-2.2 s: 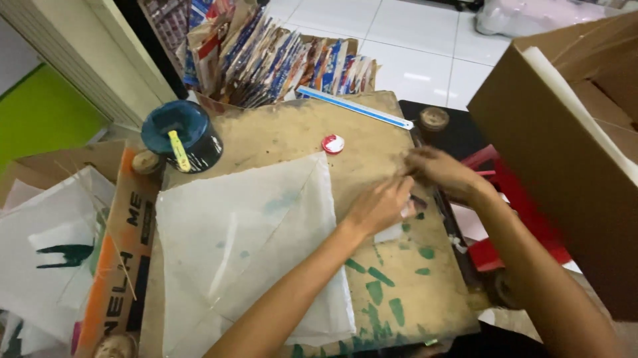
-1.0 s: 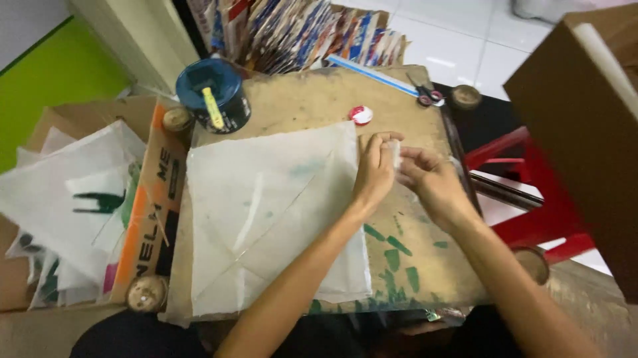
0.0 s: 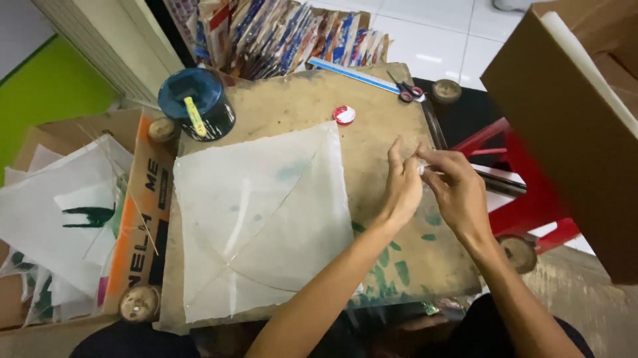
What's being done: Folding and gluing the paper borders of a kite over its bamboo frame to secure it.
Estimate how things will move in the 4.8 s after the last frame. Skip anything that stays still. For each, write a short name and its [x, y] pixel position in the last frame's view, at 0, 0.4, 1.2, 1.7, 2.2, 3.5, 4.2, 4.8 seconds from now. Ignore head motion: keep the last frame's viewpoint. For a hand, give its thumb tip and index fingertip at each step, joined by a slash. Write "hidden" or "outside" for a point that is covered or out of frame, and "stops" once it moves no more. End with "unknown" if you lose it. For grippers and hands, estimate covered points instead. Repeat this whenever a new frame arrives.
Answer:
white paper kite with bamboo frame: [263, 221] [263, 221] [271, 217] [286, 222] [352, 226] [373, 215] [364, 216] [360, 228]
small white paper scrap: [421, 168] [465, 142] hidden hidden hidden hidden hidden hidden
left hand: [418, 160]/[403, 137] [440, 151]/[436, 132] [276, 214]/[276, 205] [298, 216]/[297, 211] [366, 223]/[363, 216] [459, 256]/[465, 239] [461, 259]/[477, 247] [415, 160]/[424, 132]
right hand: [419, 171]/[419, 151] [465, 148]/[471, 149] [446, 146]/[442, 148] [452, 149]/[449, 143] [474, 200]/[470, 180] [476, 298]/[497, 296] [476, 295]/[492, 291] [467, 189]/[482, 175]

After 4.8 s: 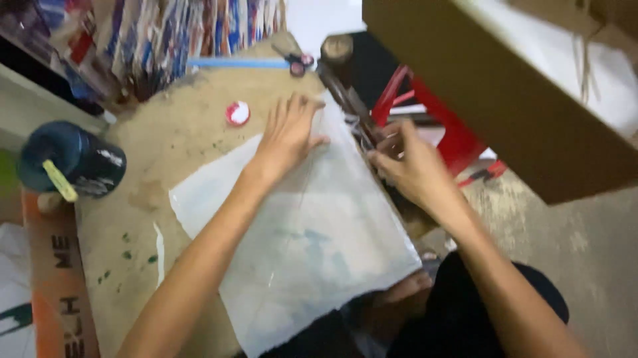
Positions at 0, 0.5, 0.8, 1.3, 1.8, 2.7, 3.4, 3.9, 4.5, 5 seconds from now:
white paper kite with bamboo frame: [297, 227] [296, 225] [294, 225] [290, 223] [274, 241] [259, 219] [276, 215] [245, 187] [221, 204] [215, 209]
red bottle cap with white glue: [237, 113] [237, 113] [237, 113] [237, 113] [237, 113] [237, 113] [231, 92] [214, 100] [214, 100] hidden
left hand: [325, 138]/[323, 105] [331, 145]/[325, 115] [327, 143]/[322, 117] [281, 274]/[270, 268] [195, 258]/[207, 242] [198, 201]/[202, 198] [242, 106]/[220, 65] [207, 252]/[207, 223] [215, 309]/[210, 280] [193, 311]/[195, 298]
right hand: [372, 158]/[385, 136] [357, 153]/[367, 132] [354, 148]/[362, 128] [310, 103]/[294, 62] [316, 165]/[312, 137] [313, 181]/[324, 143] [311, 166]/[326, 136] [299, 153]/[310, 126] [297, 156]/[299, 113] [235, 300]/[214, 294]

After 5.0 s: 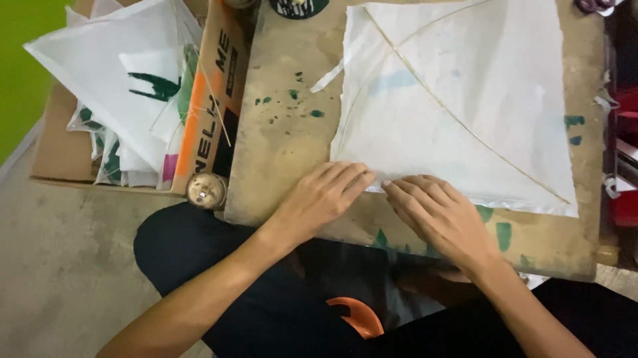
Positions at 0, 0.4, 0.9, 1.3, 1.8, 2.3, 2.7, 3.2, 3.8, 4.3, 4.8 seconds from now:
left hand: [353, 188]/[369, 178] [348, 187]/[361, 180] [327, 191]/[338, 174] [332, 188]/[336, 169] [327, 183]/[334, 174] [331, 181]/[333, 175] [332, 184]/[337, 175] [331, 181]/[340, 168] [330, 184]/[340, 171] [330, 183]/[337, 173] [428, 210]/[444, 198]
right hand: [395, 203]/[387, 186] [395, 203]/[385, 182] [392, 200]/[387, 182] [388, 196]/[384, 174] [388, 194]/[384, 178] [400, 189]/[392, 172] [540, 186]/[549, 148] [553, 204]/[554, 167] [543, 241]/[526, 217] [552, 249]/[523, 219] [545, 236]/[535, 217]

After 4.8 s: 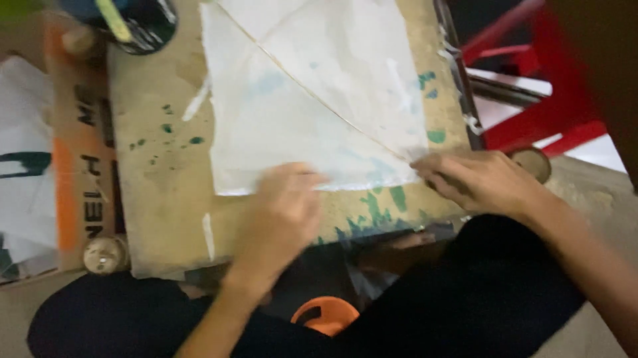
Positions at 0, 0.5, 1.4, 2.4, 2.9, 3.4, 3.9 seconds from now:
left hand: [314, 198]/[323, 183] [408, 184]/[401, 173] [402, 170]/[398, 165] [392, 167]/[387, 165] [402, 168]/[386, 161] stops
right hand: [433, 186]/[420, 171] [441, 184]/[427, 158] [434, 180]/[424, 148] [422, 174]/[415, 139] [419, 173]/[413, 139] [421, 171]/[420, 134] [429, 173]/[425, 136]

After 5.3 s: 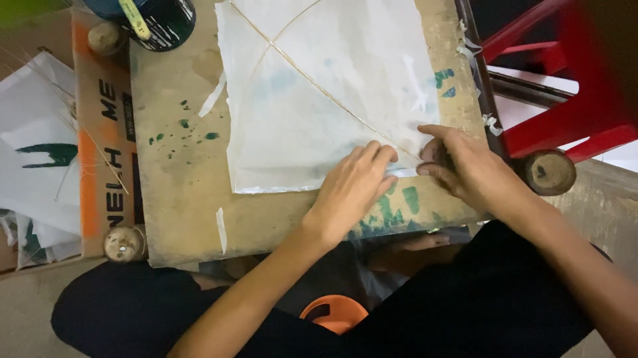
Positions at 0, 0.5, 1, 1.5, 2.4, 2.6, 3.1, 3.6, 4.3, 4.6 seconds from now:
left hand: [394, 180]/[392, 162] [375, 180]/[376, 166] [372, 175]/[375, 164] [373, 176]/[375, 155] [345, 196]/[343, 179] [343, 192]/[340, 180] [339, 192]/[331, 186] [337, 188]/[331, 184] [334, 180]/[325, 182] [335, 180]/[325, 178]
right hand: [422, 175]/[422, 129] [427, 177]/[411, 141] [397, 179]/[392, 142] [397, 177]/[392, 138] [373, 189]/[359, 160] [365, 190]/[355, 157] [362, 186]/[355, 151] [356, 191]/[345, 154] [354, 187]/[351, 149] [354, 185]/[352, 147]

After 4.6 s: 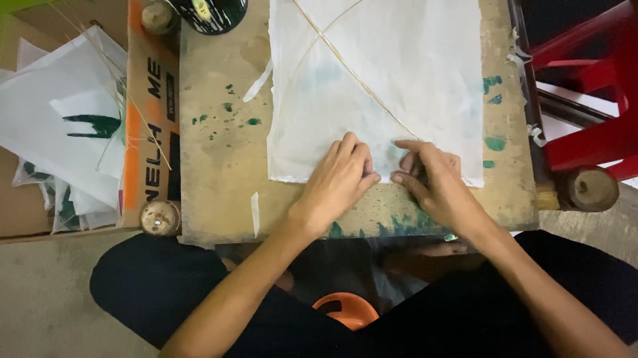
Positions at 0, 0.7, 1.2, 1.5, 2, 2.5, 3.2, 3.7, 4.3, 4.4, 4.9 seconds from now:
left hand: [374, 176]/[364, 173] [343, 182]/[341, 173] [329, 182]/[327, 169] [331, 180]/[326, 175] [337, 177]/[325, 172] [337, 173]/[327, 136] [332, 169]/[318, 115] [322, 199]/[322, 176] [317, 194]/[312, 188] [318, 194]/[313, 188] [324, 189]/[317, 180]
right hand: [393, 183]/[394, 145] [367, 185]/[362, 139] [365, 190]/[354, 150] [376, 188]/[362, 142] [346, 179]/[364, 136] [355, 176]/[367, 133] [346, 180]/[365, 121] [346, 194]/[334, 149] [342, 193]/[332, 152] [339, 193]/[330, 152] [337, 189]/[334, 143]

